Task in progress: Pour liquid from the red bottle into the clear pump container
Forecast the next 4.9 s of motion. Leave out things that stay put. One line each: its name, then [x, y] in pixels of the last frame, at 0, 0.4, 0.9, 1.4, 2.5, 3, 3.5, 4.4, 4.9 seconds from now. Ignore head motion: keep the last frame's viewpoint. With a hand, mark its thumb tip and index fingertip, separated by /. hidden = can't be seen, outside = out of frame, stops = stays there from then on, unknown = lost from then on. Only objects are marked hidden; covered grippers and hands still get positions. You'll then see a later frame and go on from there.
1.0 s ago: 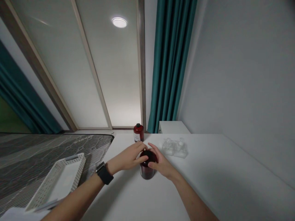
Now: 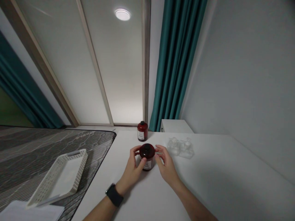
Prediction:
red bottle with black cap and white label: [147, 158] [143, 157] [134, 149] [133, 149] [132, 148] [131, 148] [132, 148] [130, 144] [123, 135]
red bottle with black cap and white label: [142, 131] [142, 131] [142, 131] [142, 131] [142, 134] [146, 149] [146, 148] [143, 145] [135, 135]
left hand: [144, 157]/[141, 147] [142, 155]/[141, 145] [129, 145]/[131, 138] [123, 144]/[123, 139] [131, 147]/[130, 138] [129, 145]/[129, 137] [130, 144]/[130, 137] [129, 155]/[127, 140] [123, 145]/[121, 136]
right hand: [156, 154]/[155, 147] [152, 157]/[150, 149] [149, 165]/[146, 153] [149, 165]/[145, 154] [140, 129]/[141, 126] [144, 144]/[146, 136] [145, 145]/[148, 136] [142, 157]/[144, 139] [134, 145]/[135, 132]

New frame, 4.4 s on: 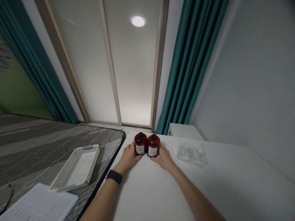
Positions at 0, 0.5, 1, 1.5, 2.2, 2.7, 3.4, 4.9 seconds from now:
red bottle with black cap and white label: [141, 144] [134, 134] [133, 131] [133, 130] stops
red bottle with black cap and white label: [153, 146] [145, 135] [143, 131] [143, 130] stops
left hand: [140, 155]/[139, 140] [134, 144]/[133, 135] [133, 140]/[132, 131] unknown
right hand: [152, 158]/[155, 140] [144, 146]/[146, 133] [142, 142]/[145, 129] [142, 140]/[144, 130] [142, 140]/[145, 128] stops

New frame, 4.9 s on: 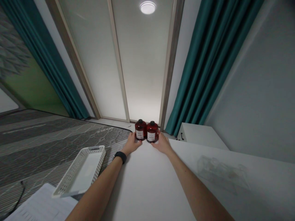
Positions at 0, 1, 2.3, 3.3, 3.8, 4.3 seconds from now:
clear pump container: [211, 169] [211, 169] [211, 169] [209, 167] [185, 166] [175, 166]
clear pump container: [236, 178] [236, 178] [236, 178] [233, 177] [207, 173] [197, 176]
left hand: [141, 141]/[140, 135] [140, 143]/[137, 135] [178, 171]/[182, 172] [181, 180]/[185, 167] [179, 177]/[181, 163] [178, 175]/[172, 160]
right hand: [152, 143]/[156, 129] [153, 144]/[158, 130] [191, 179]/[186, 162] [234, 172]/[231, 164] [202, 176]/[204, 164] [194, 183]/[193, 167]

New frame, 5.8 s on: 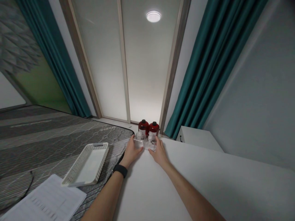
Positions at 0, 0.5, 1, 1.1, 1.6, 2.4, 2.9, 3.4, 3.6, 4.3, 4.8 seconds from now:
left hand: [142, 147]/[135, 135] [141, 147]/[135, 134] [141, 146]/[132, 133] [140, 146]/[132, 134] [163, 158]/[166, 153] [180, 177]/[183, 178] [180, 177]/[183, 177] [180, 177]/[183, 177] [180, 177]/[183, 178] [180, 178]/[184, 178] [181, 186]/[185, 184]
right hand: [150, 149]/[154, 136] [149, 149]/[154, 136] [150, 150]/[155, 136] [152, 150]/[157, 136] [176, 159]/[178, 145] [192, 173]/[187, 169] stops

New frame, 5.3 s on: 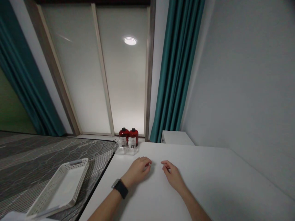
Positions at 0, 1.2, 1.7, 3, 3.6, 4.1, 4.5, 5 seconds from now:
red bottle with black cap and white label: [124, 137] [124, 137] [123, 137] [155, 153] [160, 155] stops
red bottle with black cap and white label: [133, 138] [133, 138] [134, 139] [168, 158] [173, 162] [174, 160] stops
clear pump container: [120, 147] [120, 148] [120, 148] [148, 163] [151, 166] [145, 159] [142, 158] [145, 160]
clear pump container: [131, 147] [131, 147] [131, 147] [162, 174] [166, 179] stops
left hand: [148, 167]/[152, 167] [121, 151]/[115, 144] [122, 151]/[116, 144] [152, 166]/[148, 156] [152, 168]/[151, 159] [145, 161]/[142, 153] [141, 157]/[135, 150] [161, 170]/[161, 159]
right hand: [164, 167]/[160, 164] [133, 134]/[134, 130] [122, 131]/[123, 131] [155, 144]/[154, 144] [158, 147]/[158, 145] [177, 151]/[173, 145] [175, 166]/[172, 164] [172, 167]/[171, 157]

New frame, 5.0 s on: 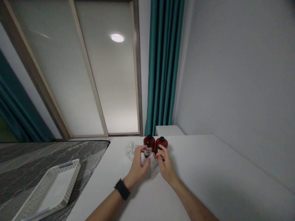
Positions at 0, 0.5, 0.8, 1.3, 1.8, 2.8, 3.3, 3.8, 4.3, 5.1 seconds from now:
red bottle with black cap and white label: [162, 147] [162, 147] [162, 147] [162, 147] [162, 147] [162, 149] [157, 162] [151, 170] [148, 169] [152, 168]
clear pump container: [153, 165] [150, 166] [151, 166] [151, 168] [151, 165] [148, 160] [145, 155] [141, 150] stops
left hand: [149, 158]/[149, 148] [149, 160]/[152, 158] [150, 160]/[151, 161] [153, 175]/[151, 160] [154, 171]/[150, 160] [149, 164]/[144, 146] [140, 158]/[138, 145] [147, 161]/[150, 151] [148, 156]/[151, 157] [152, 164]/[150, 155]
right hand: [159, 155]/[159, 146] [156, 158]/[155, 148] [156, 158]/[155, 148] [157, 160]/[152, 153] [151, 161]/[152, 150] [167, 143]/[163, 139] [163, 151]/[156, 149] [152, 163]/[149, 150] [152, 166]/[149, 150] [156, 157]/[153, 149]

